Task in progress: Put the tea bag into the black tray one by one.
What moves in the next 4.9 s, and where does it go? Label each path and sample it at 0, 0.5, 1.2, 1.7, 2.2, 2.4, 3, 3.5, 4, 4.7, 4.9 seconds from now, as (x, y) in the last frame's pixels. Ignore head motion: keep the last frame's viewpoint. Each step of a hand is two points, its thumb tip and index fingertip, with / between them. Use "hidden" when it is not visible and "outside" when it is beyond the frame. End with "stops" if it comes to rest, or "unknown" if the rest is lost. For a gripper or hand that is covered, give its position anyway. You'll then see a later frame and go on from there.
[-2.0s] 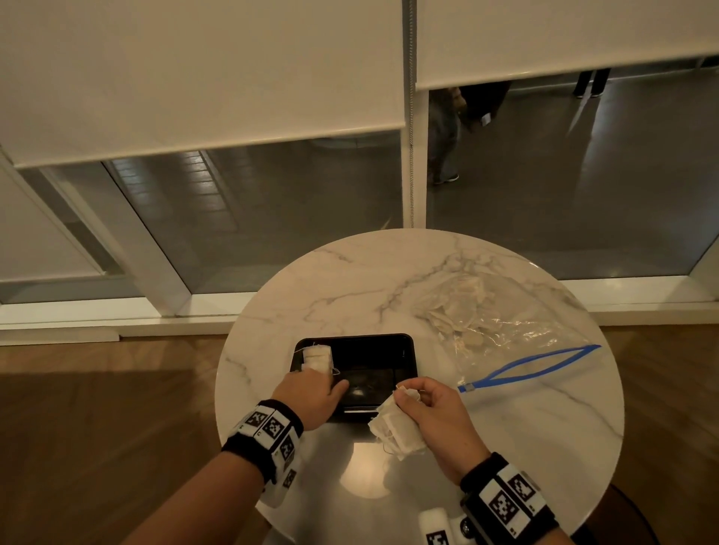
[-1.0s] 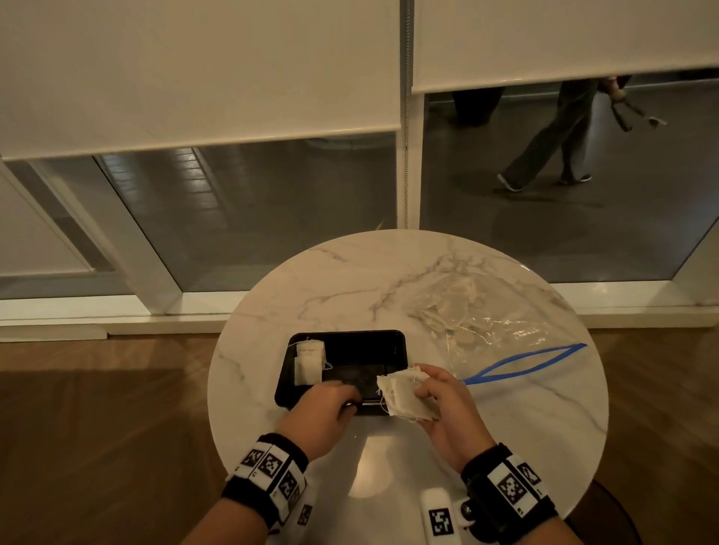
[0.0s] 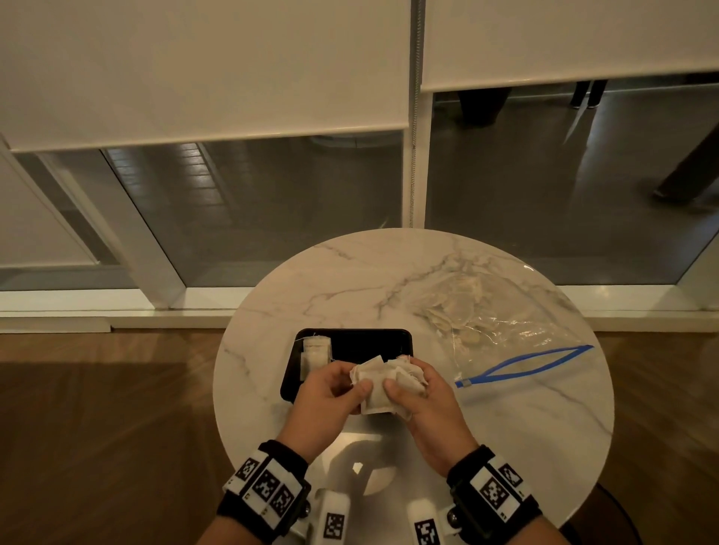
bunch of white tea bags: (393, 381) (391, 384) (399, 386) (402, 387) (403, 387) (403, 387) (403, 386) (402, 387) (399, 387) (408, 376) (411, 375)
white tea bag: (370, 382) (368, 379) (314, 364) (318, 373) (316, 376) (317, 376) (313, 363) stops
left hand: (367, 382)/(369, 374) (347, 372)/(352, 372) (308, 344)/(312, 350) (311, 358)/(320, 363) (316, 354)/(323, 358) (315, 350)/(327, 356) (356, 382)/(348, 390) (350, 381)/(337, 394) (346, 379)/(332, 395) (374, 385)/(376, 381) (361, 382)/(367, 375)

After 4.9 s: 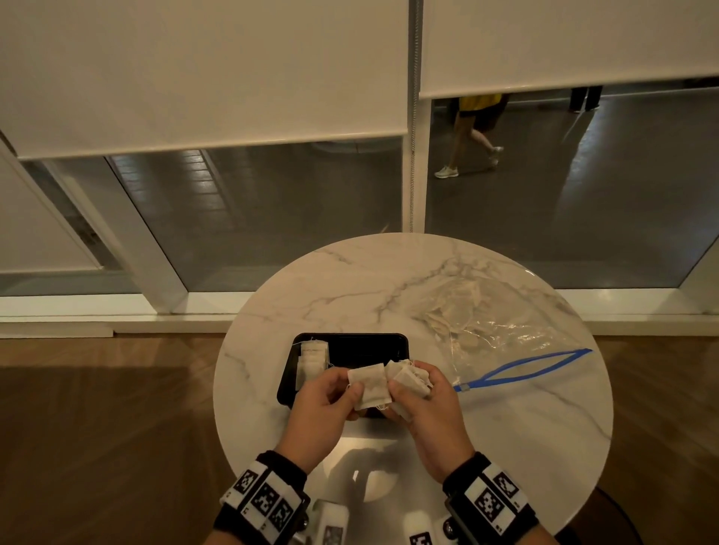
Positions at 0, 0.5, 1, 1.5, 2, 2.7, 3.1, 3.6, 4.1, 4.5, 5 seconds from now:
bunch of white tea bags: (409, 379) (404, 382) (404, 387) (409, 390) (409, 391) (408, 391) (407, 391) (408, 389) (400, 384) (387, 386) (388, 392)
white tea bag: (368, 385) (369, 385) (317, 362) (304, 381) stops
left hand: (359, 385)/(365, 379) (353, 385)/(354, 374) (305, 352)/(314, 353) (298, 364)/(304, 366) (306, 363)/(311, 364) (297, 353)/(313, 349) (338, 388)/(325, 409) (339, 390)/(331, 411) (342, 375)/(345, 383) (361, 380)/(361, 377) (370, 393)/(370, 382)
right hand: (391, 387)/(398, 366) (383, 394)/(394, 370) (397, 390)/(405, 369) (404, 391)/(410, 371) (404, 393)/(408, 374) (404, 393)/(408, 373) (402, 392)/(408, 371) (405, 390)/(408, 370) (409, 402)/(399, 367) (378, 399)/(383, 374) (375, 404)/(383, 367)

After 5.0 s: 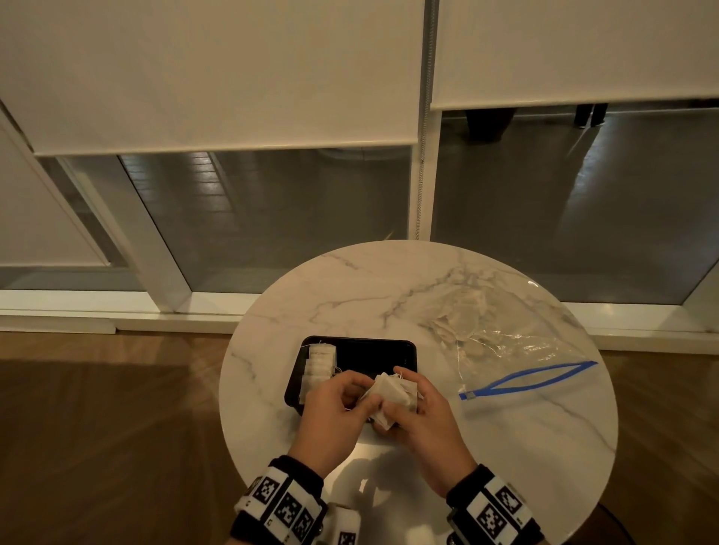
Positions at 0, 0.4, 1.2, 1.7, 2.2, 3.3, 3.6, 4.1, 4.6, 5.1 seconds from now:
bunch of white tea bags: (395, 397) (397, 396) (404, 400) (407, 403) (407, 404) (414, 395) (409, 398) (406, 397) (418, 389) (423, 387)
white tea bag: (384, 396) (379, 391) (312, 388) stops
white tea bag: hidden hidden hidden hidden hidden (385, 402) (374, 403) (377, 409) (353, 355) (355, 352)
left hand: (378, 397)/(379, 386) (364, 389)/(368, 389) (306, 375)/(311, 375) (303, 378)/(313, 380) (299, 375)/(314, 363) (371, 394)/(371, 383) (360, 393)/(371, 378) (379, 392)/(386, 375) (343, 345)/(347, 347) (342, 344)/(345, 345)
right hand: (383, 408)/(391, 371) (383, 411)/(391, 374) (396, 413)/(405, 382) (400, 417)/(406, 386) (402, 413)/(407, 385) (403, 402)/(403, 379) (399, 405)/(404, 378) (388, 406)/(400, 379) (410, 395)/(420, 375) (414, 390)/(424, 372)

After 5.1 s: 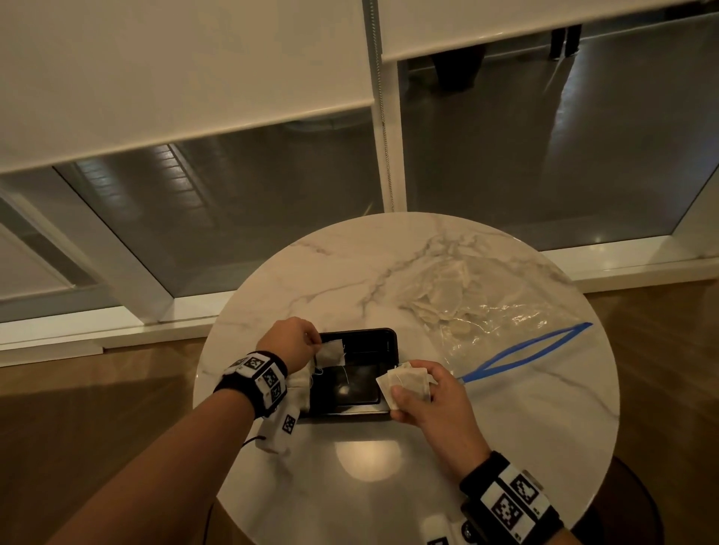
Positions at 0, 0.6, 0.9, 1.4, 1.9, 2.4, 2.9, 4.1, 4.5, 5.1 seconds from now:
bunch of white tea bags: (404, 385) (407, 387) (414, 380) (410, 383) (372, 384) (337, 400) (308, 397) (286, 407) stops
white tea bag: hidden hidden hidden hidden hidden hidden (329, 369) (339, 360) stops
left hand: (317, 345)/(319, 346) (314, 334)/(318, 331) (357, 387)/(360, 381) (372, 413)/(387, 408) (351, 384)/(349, 366) (341, 406)/(332, 379) (311, 394)/(303, 376) (284, 398)/(277, 390) stops
right hand: (395, 391)/(404, 368) (399, 394)/(406, 371) (412, 392)/(413, 365) (411, 389)/(415, 370) (378, 380)/(384, 363) (350, 380)/(343, 376) (334, 372)/(336, 361) (346, 352)/(349, 346) (358, 368)/(362, 357) (347, 360)/(352, 354)

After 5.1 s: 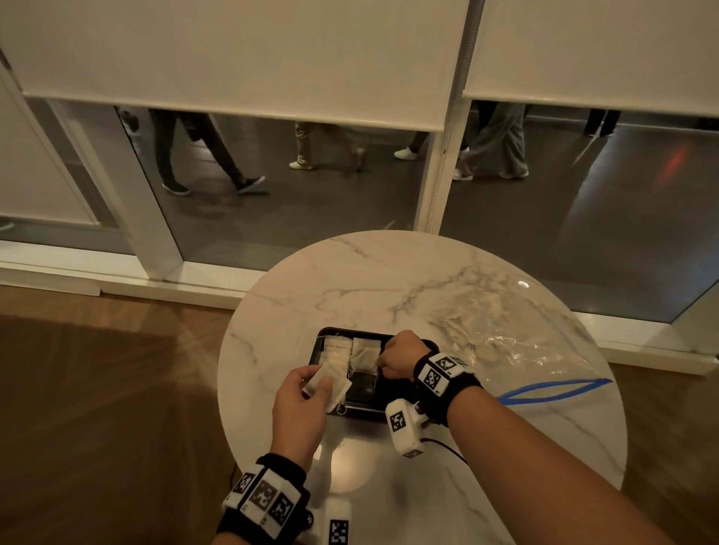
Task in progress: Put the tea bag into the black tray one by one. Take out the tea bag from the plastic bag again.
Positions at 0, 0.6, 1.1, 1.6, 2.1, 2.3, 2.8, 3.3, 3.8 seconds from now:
bunch of white tea bags: (327, 384) (352, 368) (367, 362) stops
left hand: (327, 377)/(322, 367) (344, 362)/(340, 361) (329, 386)/(319, 371) (331, 395)/(315, 373) (328, 396)/(314, 374) (329, 396)/(315, 374) (329, 388)/(318, 372) (482, 396)/(481, 389) (506, 403)/(507, 382)
right hand: (378, 357)/(381, 353) (366, 371)/(363, 368) (380, 358)/(379, 358) (377, 358)/(371, 357) (382, 353)/(374, 350) (385, 351)/(378, 349) (389, 340)/(389, 338) (516, 387)/(515, 378) (532, 417)/(514, 391)

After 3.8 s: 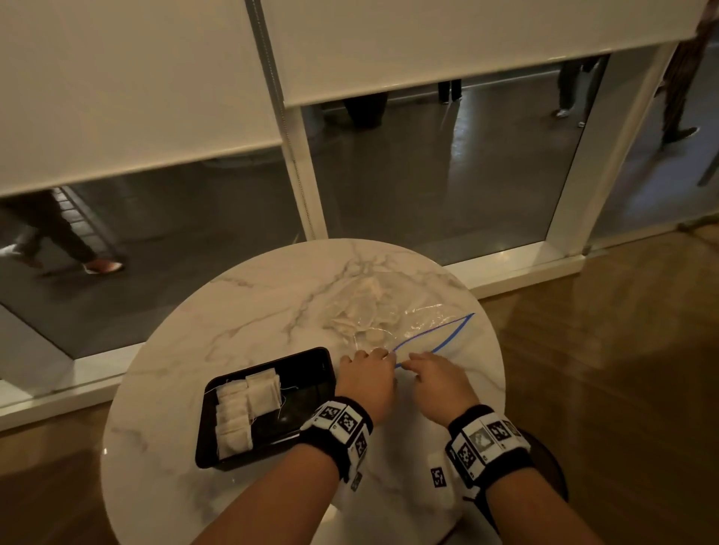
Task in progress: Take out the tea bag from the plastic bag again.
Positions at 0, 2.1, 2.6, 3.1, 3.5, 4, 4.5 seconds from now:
clear plastic bag with blue zipper: (388, 317) (380, 319) (379, 319) (379, 319) (378, 315) (379, 312) (375, 326)
small bunch of white tea bags: hidden hidden hidden hidden hidden (380, 343) (369, 380)
left hand: (392, 378)/(392, 358) (369, 388)/(381, 349) (353, 398)/(371, 345) (348, 393)/(366, 343) (345, 386)/(362, 340) (347, 370)/(360, 329) (330, 371)/(332, 382)

